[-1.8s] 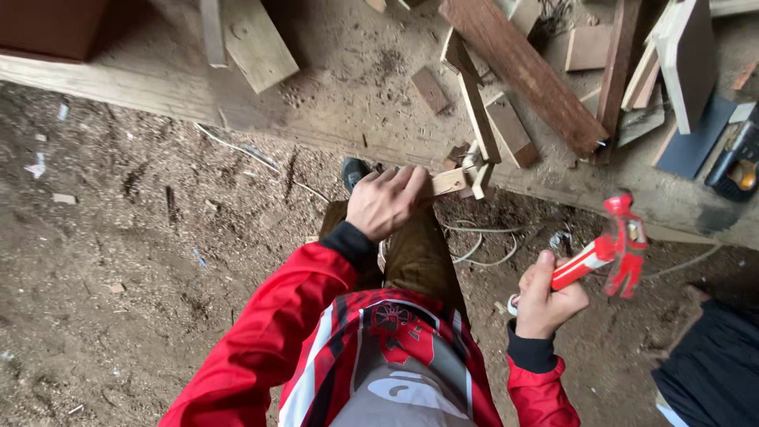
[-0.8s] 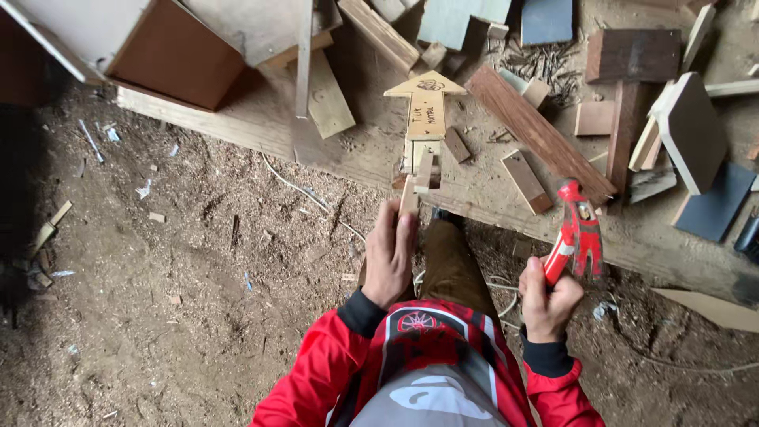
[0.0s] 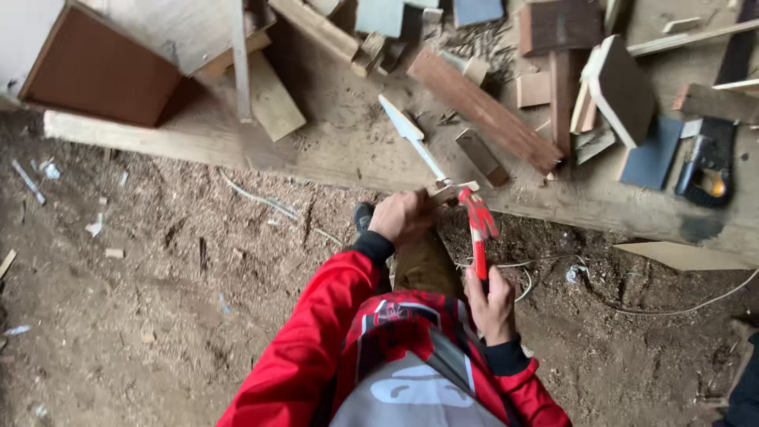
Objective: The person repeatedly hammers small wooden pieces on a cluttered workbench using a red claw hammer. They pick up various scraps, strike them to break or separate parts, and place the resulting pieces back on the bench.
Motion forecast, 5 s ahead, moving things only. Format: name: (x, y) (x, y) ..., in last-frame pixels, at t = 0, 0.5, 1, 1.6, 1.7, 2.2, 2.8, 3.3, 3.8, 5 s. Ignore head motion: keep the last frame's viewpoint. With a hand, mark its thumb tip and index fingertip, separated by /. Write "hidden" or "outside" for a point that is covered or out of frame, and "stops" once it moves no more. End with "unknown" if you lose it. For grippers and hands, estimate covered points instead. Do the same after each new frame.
red claw hammer: (479, 247) (473, 232) (546, 235) (516, 262) (475, 228) (487, 222) (516, 266) (482, 230) (511, 266) (459, 246)
wooden arrow sign assembly: (427, 157) (446, 155) (447, 156) (447, 153) (450, 149) (446, 155) (454, 151) (450, 152) (457, 152) (450, 158)
left hand: (439, 208)/(425, 202) (445, 201)/(432, 187) (428, 200)/(430, 184) (437, 199)/(432, 186) (441, 197)/(433, 186) (438, 197)/(435, 180) (439, 196)/(432, 193) (436, 201)/(433, 189) (431, 204)/(435, 186) (431, 208)/(428, 192)
right hand: (473, 271)/(476, 274) (469, 256)/(475, 266) (515, 258)/(511, 259) (475, 258)/(477, 261) (472, 247)/(477, 255) (484, 251)/(483, 261) (479, 261)/(476, 269) (473, 258)/(471, 270) (480, 263)/(479, 267) (456, 263)/(464, 262)

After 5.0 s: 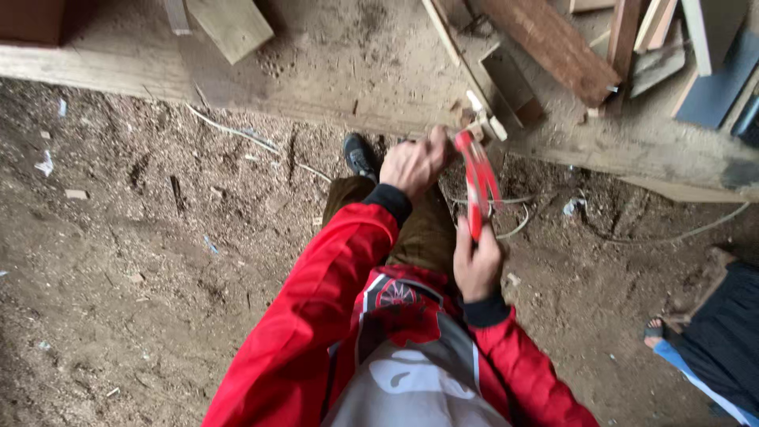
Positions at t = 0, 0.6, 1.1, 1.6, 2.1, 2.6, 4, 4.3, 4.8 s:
red claw hammer: (476, 199) (468, 193) (460, 208) (457, 213) (472, 190) (472, 264) (529, 195) (527, 185) (600, 258)
wooden arrow sign assembly: (470, 85) (477, 89) (466, 97) (470, 95) (462, 90) (459, 91) (490, 77) (488, 71) (486, 77)
left hand: (443, 148)/(440, 128) (432, 152)/(432, 125) (431, 149)/(426, 126) (425, 153)/(427, 125) (422, 155)/(416, 132) (430, 158)/(418, 130) (463, 142)/(448, 127) (483, 134)/(466, 143) (481, 138)/(469, 142)
right hand: (471, 219)/(479, 216) (459, 219)/(464, 228) (458, 216)/(465, 227) (465, 214)/(470, 224) (473, 218)/(479, 228) (484, 237)/(495, 245) (500, 208)/(500, 223) (499, 206)/(501, 218) (531, 230)/(519, 242)

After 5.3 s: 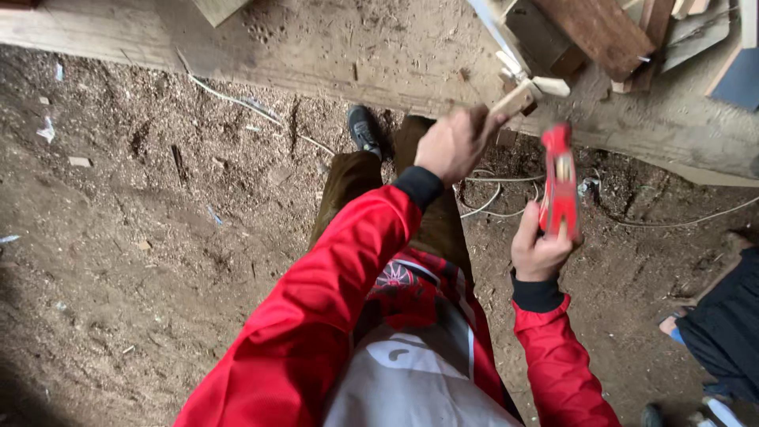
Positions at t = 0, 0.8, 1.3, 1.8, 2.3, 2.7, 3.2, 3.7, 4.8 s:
red claw hammer: (555, 202) (547, 170) (541, 172) (583, 225) (540, 170) (591, 237) (561, 63) (464, 58) (537, 115)
wooden arrow sign assembly: (510, 55) (509, 60) (511, 55) (524, 57) (526, 48) (542, 50) outside outside outside
small pale wooden stick: (508, 62) (493, 75) (493, 76) (503, 81) (508, 68) (522, 57) outside (310, 1) outside
left hand: (502, 120)/(484, 128) (488, 109)/(470, 96) (482, 110)/(474, 99) (482, 114)/(470, 103) (486, 113)/(477, 95) (475, 144)/(462, 107) (429, 138)/(420, 126) (407, 146)/(396, 106) (228, 82)/(232, 81)
right hand: (534, 205)/(541, 206) (524, 193)/(520, 207) (523, 201)/(520, 215) (529, 210)/(521, 218) (515, 200)/(517, 205) (563, 232)/(551, 237) (555, 102)/(564, 115) (486, 81)/(496, 75) outside

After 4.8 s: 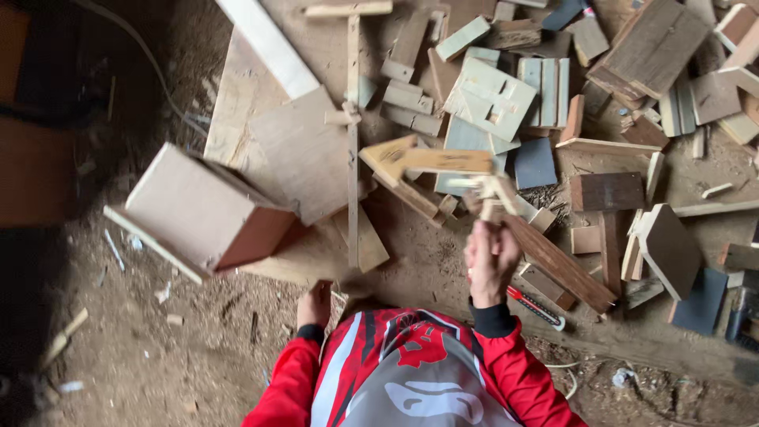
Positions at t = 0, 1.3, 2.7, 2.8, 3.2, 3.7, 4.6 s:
wooden arrow sign assembly: (465, 170) outside (668, 207) (678, 209) (680, 213) (643, 226) (497, 241)
small pale wooden stick: (463, 183) hidden (657, 237) (693, 247) (630, 212) hidden hidden
left hand: (329, 284)/(329, 282) (390, 328)/(384, 328) (652, 258)/(666, 230) (660, 255)/(679, 237) (606, 241)/(608, 229) (666, 280)/(640, 261) (483, 240)/(503, 233)
right hand: (480, 225)/(477, 236) (693, 248)/(678, 251) (720, 279)/(683, 295) (732, 282)/(689, 297) (724, 291)/(685, 301) (673, 305)/(653, 289) (548, 277)/(538, 280)

